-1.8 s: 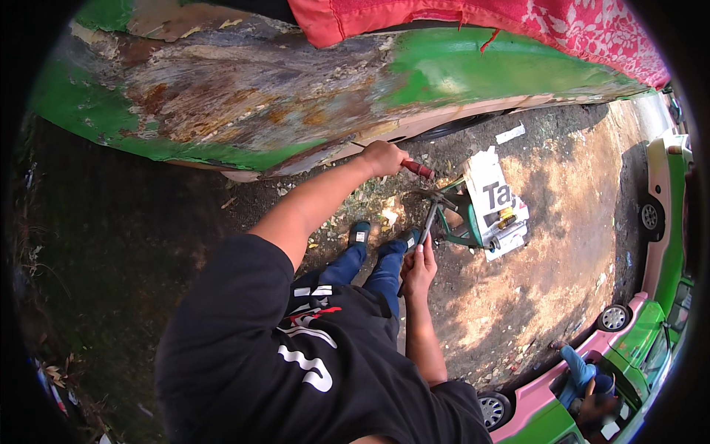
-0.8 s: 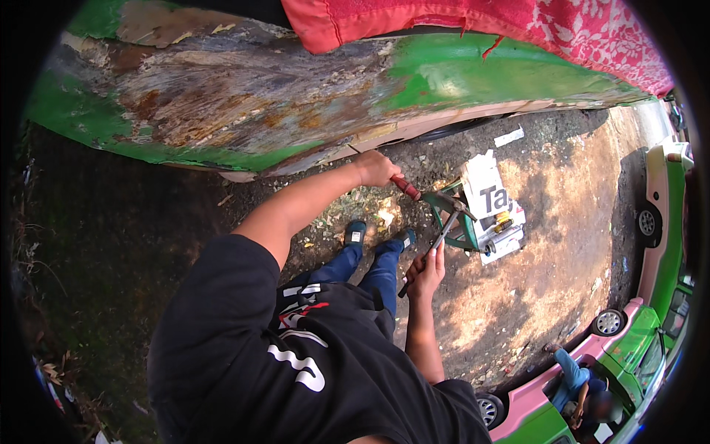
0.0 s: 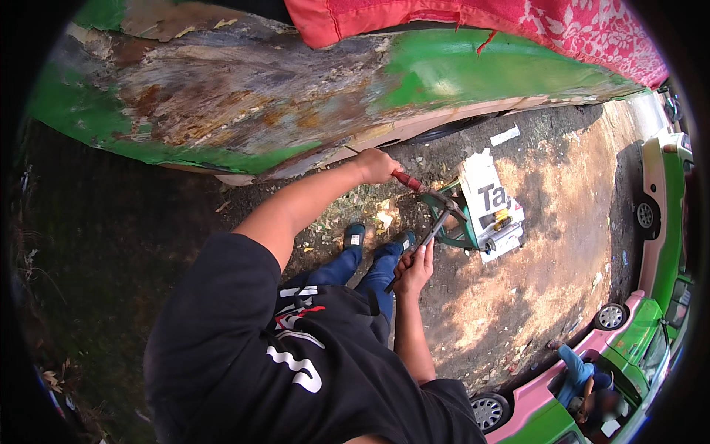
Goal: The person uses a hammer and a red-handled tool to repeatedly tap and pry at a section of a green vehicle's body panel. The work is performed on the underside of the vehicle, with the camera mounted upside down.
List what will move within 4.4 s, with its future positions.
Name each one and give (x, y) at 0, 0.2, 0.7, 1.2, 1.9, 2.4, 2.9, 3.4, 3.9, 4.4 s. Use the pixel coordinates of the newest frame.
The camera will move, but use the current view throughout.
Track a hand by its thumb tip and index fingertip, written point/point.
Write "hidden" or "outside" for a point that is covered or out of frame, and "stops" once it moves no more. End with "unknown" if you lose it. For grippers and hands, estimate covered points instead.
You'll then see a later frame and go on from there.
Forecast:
metal-handled hammer: (434, 231) (428, 221) (435, 217) (446, 223) (441, 219) (459, 219) (480, 177) (465, 173) (469, 174) (456, 164)
red-handled chisel: (392, 172) (391, 169) (394, 164) (392, 165) (384, 164) (384, 177) (350, 180) (355, 186) (349, 175) (335, 156)
left hand: (397, 173)/(389, 174) (396, 172)/(391, 172) (397, 166)/(395, 166) (397, 167)/(392, 168) (387, 169)/(389, 166) (386, 181)/(383, 175) (362, 178)/(361, 172) (362, 179)/(363, 174) (359, 164)/(359, 161) (349, 147)/(349, 144)
right hand: (425, 247)/(434, 235) (421, 235)/(425, 223) (426, 232)/(433, 219) (431, 233)/(438, 222) (433, 235)/(438, 224) (452, 235)/(459, 221) (480, 194)/(478, 173) (474, 196)/(466, 176) (476, 195)/(470, 175) (464, 186)/(457, 164)

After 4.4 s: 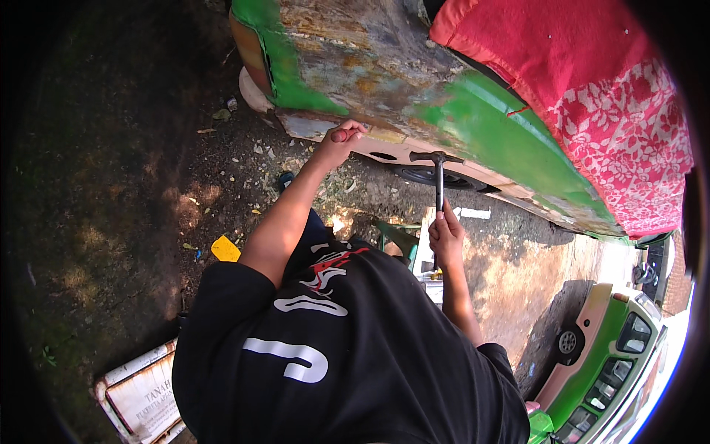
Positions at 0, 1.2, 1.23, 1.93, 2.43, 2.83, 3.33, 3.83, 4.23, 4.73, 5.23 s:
metal-handled hammer: (439, 193) (415, 150) (420, 144) (435, 158) (425, 153) (422, 151) (427, 154) (410, 167) (436, 175) (435, 180) (408, 183)
red-handled chisel: (346, 134) (357, 141) (353, 141) (347, 135) (365, 125) (359, 119) (355, 129) (360, 125) (342, 130) (346, 133) (352, 138)
right hand: (437, 212)/(440, 195) (425, 172)/(426, 148) (428, 171)/(430, 147) (436, 186)/(441, 165) (431, 186)/(435, 161) (426, 182)/(430, 158) (431, 187)/(436, 165) (412, 188)/(419, 169) (426, 200)/(429, 180) (431, 201)/(426, 206) (411, 204)/(412, 202)

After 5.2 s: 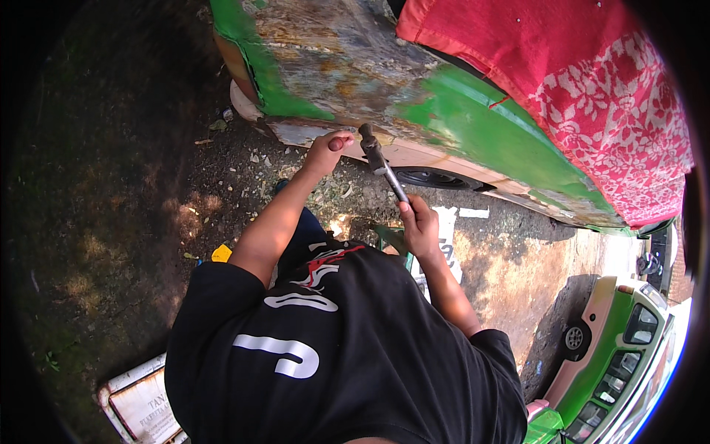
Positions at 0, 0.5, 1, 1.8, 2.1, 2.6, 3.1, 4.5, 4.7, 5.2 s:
metal-handled hammer: (394, 183) (365, 174) (368, 186) (412, 179) (382, 182) (354, 198) (372, 191) (365, 180) (367, 173) (400, 187)
red-handled chisel: (339, 142) (341, 136) (340, 134) (330, 140) (334, 143) (334, 151) (328, 147) (336, 133) (341, 135) (324, 140)
right hand: (398, 204)/(399, 202) (379, 200)/(384, 201) (379, 201)/(383, 200) (417, 202)/(414, 212) (392, 202)/(396, 205) (376, 212)/(383, 207) (387, 209)/(393, 207) (379, 197)/(387, 201) (381, 193)/(392, 200) (407, 205)/(410, 214)

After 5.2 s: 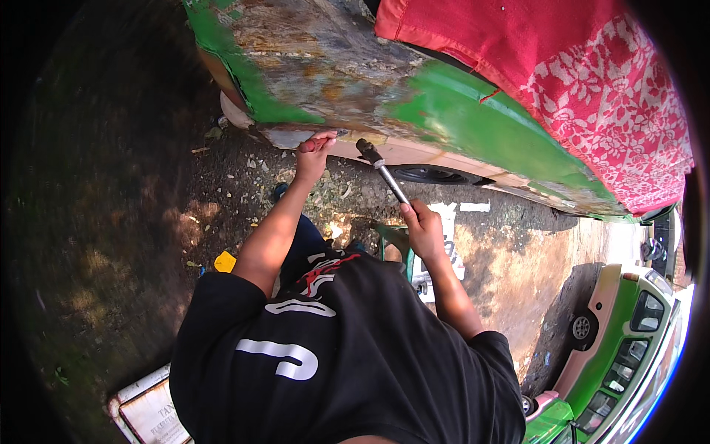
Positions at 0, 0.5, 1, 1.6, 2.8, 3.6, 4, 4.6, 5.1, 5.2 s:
metal-handled hammer: (394, 186) (412, 177) (405, 179) (325, 179) (330, 174) (333, 169) (322, 172) (330, 174) (355, 182) (357, 184)
right hand: (402, 204)/(406, 214) (417, 198)/(420, 211) (412, 201)/(413, 214) (363, 200)/(350, 178) (361, 198)/(344, 175) (360, 199)/(347, 174) (355, 198)/(345, 171) (360, 202)/(351, 176) (376, 210)/(373, 184) (377, 211)/(374, 186)

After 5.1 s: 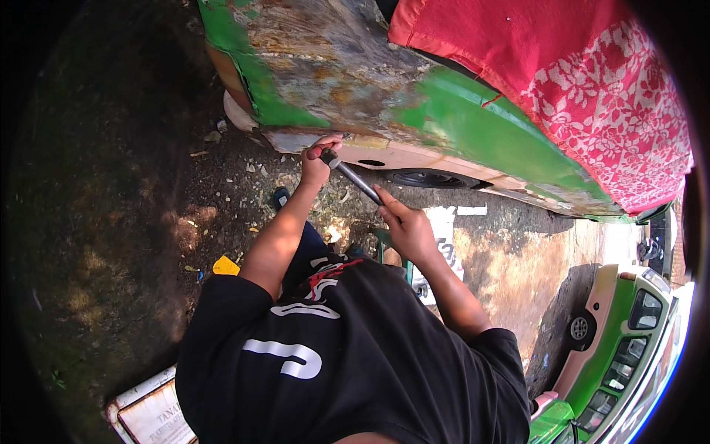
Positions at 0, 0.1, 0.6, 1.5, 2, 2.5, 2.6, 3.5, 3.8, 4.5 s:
red-handled chisel: (322, 149) (324, 148) (325, 147) (335, 143) (322, 154) (325, 148) (324, 147) (333, 139) (333, 142) (340, 144)

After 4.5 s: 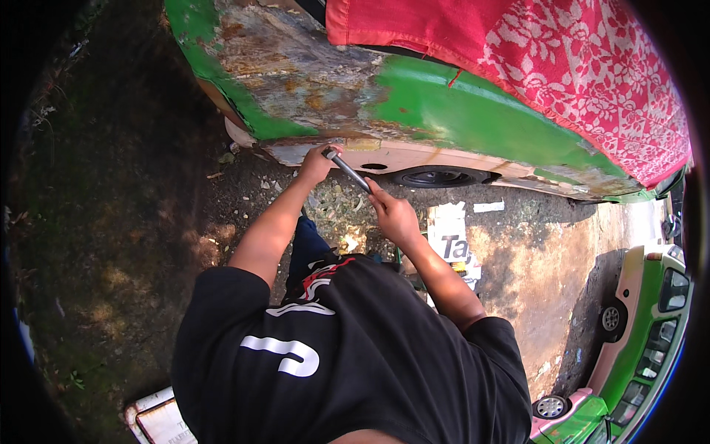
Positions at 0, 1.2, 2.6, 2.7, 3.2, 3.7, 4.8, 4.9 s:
metal-handled hammer: (355, 176) (405, 200) (368, 199) (386, 209) (415, 200) (409, 196) stops
red-handled chisel: (334, 151) (334, 168) (336, 169) (332, 177) (331, 185) (329, 157) (325, 166) (328, 168)
left hand: (336, 156)/(336, 152) (341, 166)/(343, 162) (340, 169)/(344, 165) (339, 175)/(342, 170) (340, 183)/(343, 177) (335, 164)/(334, 164) stops
right hand: (373, 199)/(369, 178) (408, 221)/(410, 205) (375, 223)/(379, 204) (386, 227)/(391, 209) (411, 221)/(420, 206) (406, 220)/(415, 206) stops

